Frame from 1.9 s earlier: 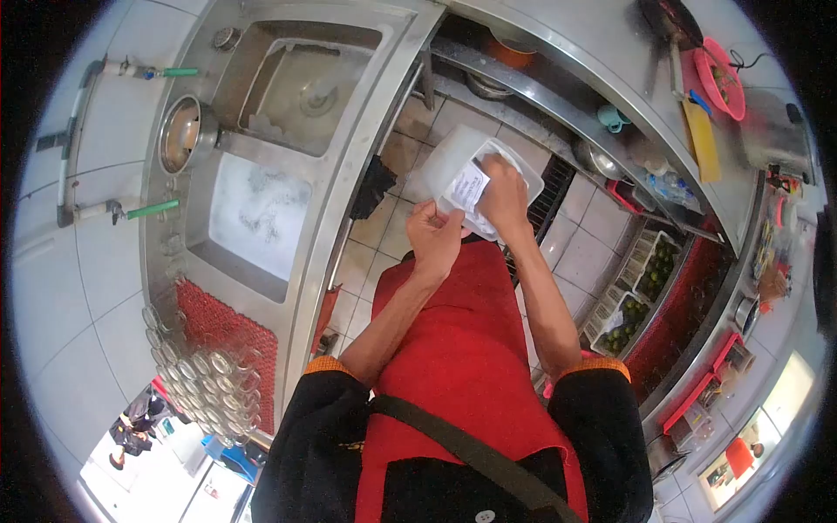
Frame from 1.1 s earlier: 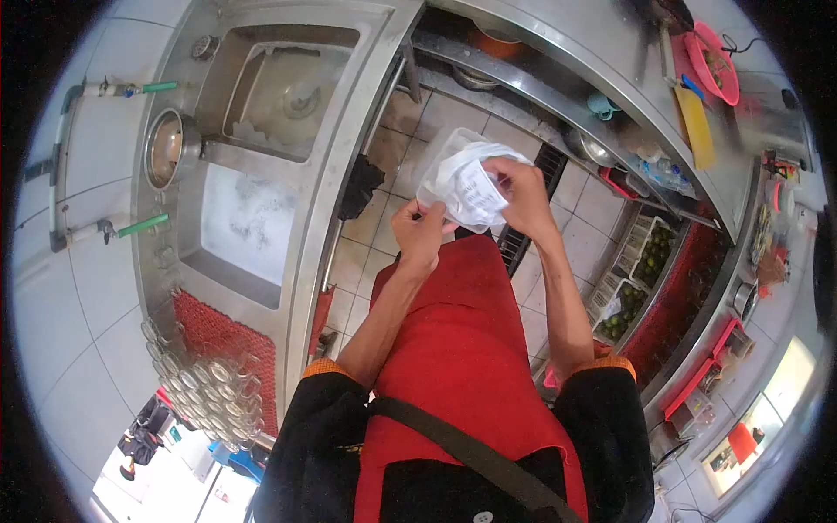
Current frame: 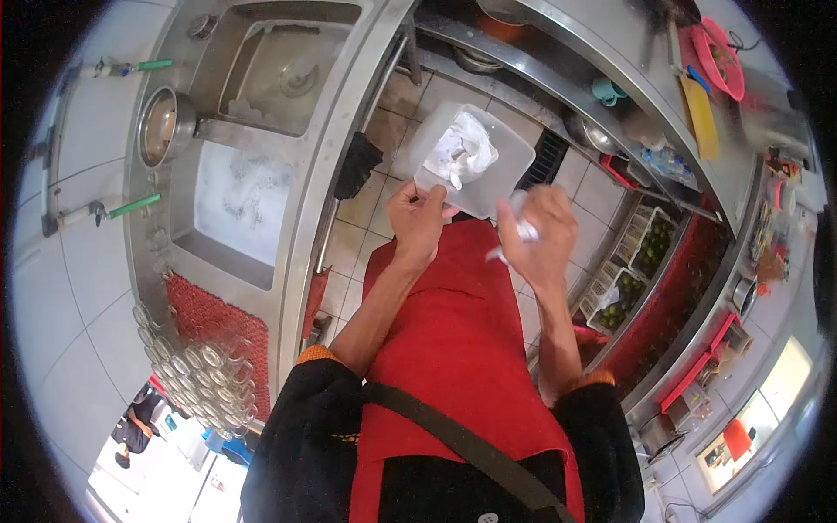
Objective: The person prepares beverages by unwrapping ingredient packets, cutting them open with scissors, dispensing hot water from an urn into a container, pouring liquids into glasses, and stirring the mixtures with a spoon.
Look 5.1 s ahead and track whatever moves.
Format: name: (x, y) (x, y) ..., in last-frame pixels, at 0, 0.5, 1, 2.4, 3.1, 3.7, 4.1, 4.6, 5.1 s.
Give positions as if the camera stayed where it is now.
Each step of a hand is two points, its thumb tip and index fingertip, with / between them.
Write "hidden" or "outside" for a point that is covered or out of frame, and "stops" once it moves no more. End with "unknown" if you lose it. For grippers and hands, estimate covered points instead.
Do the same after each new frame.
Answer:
translucent square plastic container: (471, 160) (482, 153) (485, 159) (602, 128) (604, 181) (598, 149) (571, 114) (544, 72) hidden
crumpled white wrapping with paper label: (521, 228) (488, 170) (485, 180) (631, 186) (639, 275) (602, 247) (598, 211) (583, 264) (564, 286)
clear plastic packet of tan liquid: hidden hidden hidden (639, 145) (643, 236) (611, 198) (618, 167) (608, 232) (594, 274)
left hand: (442, 188)/(439, 195) (462, 200)/(463, 192) (470, 201)/(461, 210) (577, 126)/(576, 128) (582, 182)/(580, 184) (569, 158)/(566, 162) (546, 111)/(541, 115) (525, 73)/(525, 72) (622, 186)/(607, 197)
right hand: (519, 206)/(520, 213) (497, 173)/(499, 165) (502, 172)/(501, 161) (620, 172)/(650, 153) (646, 238)/(654, 221) (638, 204)/(620, 186) (646, 186)/(630, 158) (623, 255)/(612, 228) (595, 295)/(592, 271)

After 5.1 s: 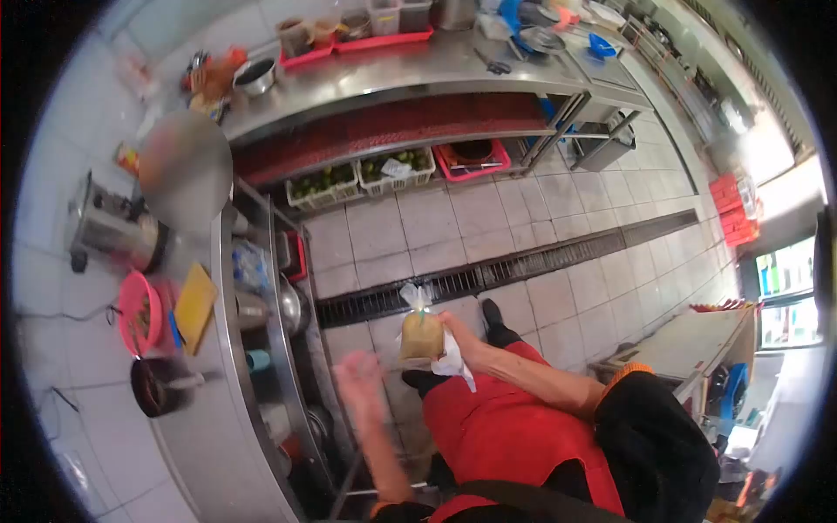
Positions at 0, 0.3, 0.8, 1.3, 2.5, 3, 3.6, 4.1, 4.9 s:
crumpled white wrapping with paper label: (452, 358) (563, 281) (623, 270) (665, 176) hidden hidden hidden hidden hidden
clear plastic packet of tan liquid: (421, 335) (523, 259) (611, 178) (640, 114) (641, 69) (604, 102) hidden hidden hidden
left hand: (339, 366)/(356, 356) (530, 259)/(514, 245) (614, 171)/(613, 177) (641, 107)/(643, 117) (642, 67)/(631, 58) (612, 110)/(601, 103) (437, 106)/(439, 123) (311, 127)/(320, 135) unknown
right hand: (435, 316)/(419, 335) (555, 245)/(543, 248) (617, 261)/(619, 270) (660, 166)/(661, 176) (645, 71)/(633, 72) (613, 113)/(591, 108) (453, 117)/(429, 117) (313, 122)/(318, 126) unknown

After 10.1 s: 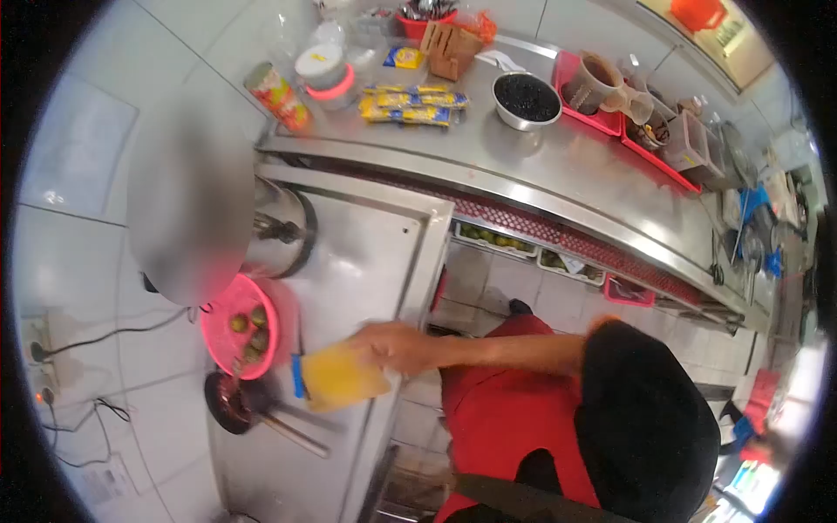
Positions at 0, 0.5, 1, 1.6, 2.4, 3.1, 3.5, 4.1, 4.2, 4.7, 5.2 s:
clear plastic packet of tan liquid: hidden hidden hidden hidden (518, 345) (699, 147) (700, 129) (706, 143) (683, 146) (659, 153) (654, 152)
clear glass mug: hidden hidden hidden (538, 205) (618, 184) (613, 161) stops
left hand: (424, 434)/(432, 435) (535, 454)/(539, 454) (551, 444)/(556, 444) (546, 448)/(552, 448) (522, 368)/(517, 373) (696, 117)/(691, 129) (702, 117)/(699, 101) (706, 125)/(703, 118) (700, 127)/(696, 122) (659, 135)/(658, 133) (646, 136)/(644, 132)
right hand: (364, 363)/(351, 347) (548, 209)/(549, 196) (542, 165)/(546, 147) (545, 224)/(545, 207) (622, 217)/(613, 173) (694, 144)/(698, 119) (699, 120)/(695, 114) (694, 145)/(683, 137) (682, 152)/(667, 142) (666, 161)/(661, 155) (673, 157)/(667, 151)

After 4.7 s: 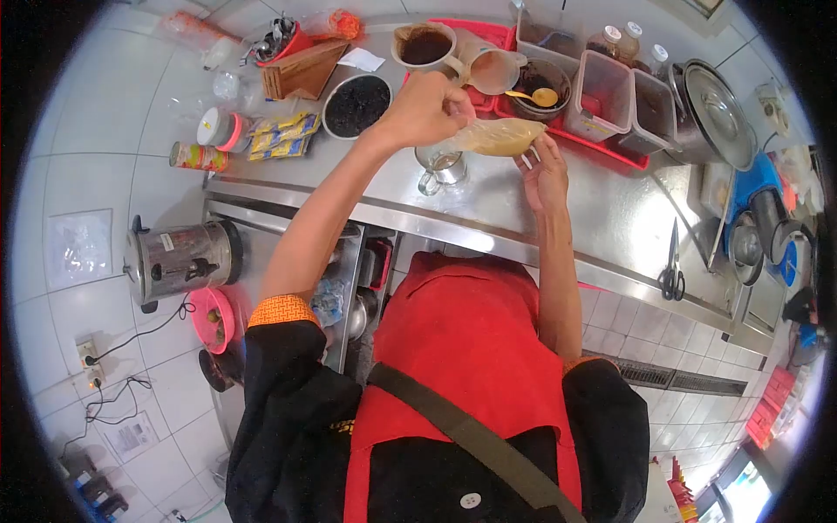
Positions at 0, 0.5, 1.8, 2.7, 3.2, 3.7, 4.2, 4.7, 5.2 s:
clear plastic packet of tan liquid: (500, 136) (493, 136) (434, 139) (437, 132) (540, 233) (653, 393) (693, 425) (745, 418) hidden
left hand: (460, 121)/(466, 115) (453, 125)/(456, 118) (425, 150)/(423, 146) (423, 139)/(419, 132) (525, 210)/(531, 200) (642, 400)/(662, 395) (663, 368)/(658, 354) (685, 352)/(681, 338) (658, 404)/(650, 390)
right hand: (540, 139)/(535, 130) (548, 132)/(540, 124) (424, 116)/(413, 102) (422, 113)/(412, 97) (543, 266)/(563, 246) (652, 397)/(655, 392) (695, 429)/(694, 427) (745, 417)/(743, 423) (758, 344)/(756, 348)

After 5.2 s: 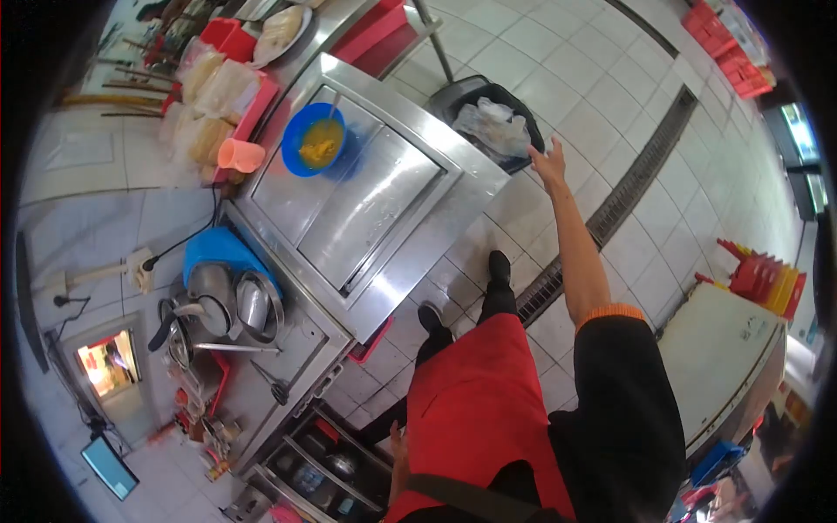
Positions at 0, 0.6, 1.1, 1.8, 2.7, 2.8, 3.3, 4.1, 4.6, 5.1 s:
round steel urn lid: (236, 521) (236, 521) (236, 521) (236, 521) (243, 518) (243, 519) outside outside outside outside
translucent plastic measuring jug: (196, 405) (196, 405) (196, 405) (198, 394) (160, 413) (160, 416) (176, 462) outside (248, 520) outside
left hand: (411, 422)/(401, 414) (469, 462)/(468, 462) (320, 470)/(320, 467) outside outside outside outside outside outside outside
right hand: (526, 149)/(548, 140) (458, 390)/(455, 374) (365, 420)/(365, 410) (194, 393)/(187, 387) (149, 410)/(159, 407) (150, 413)/(158, 411) (173, 460)/(176, 458) outside outside/(245, 521) outside

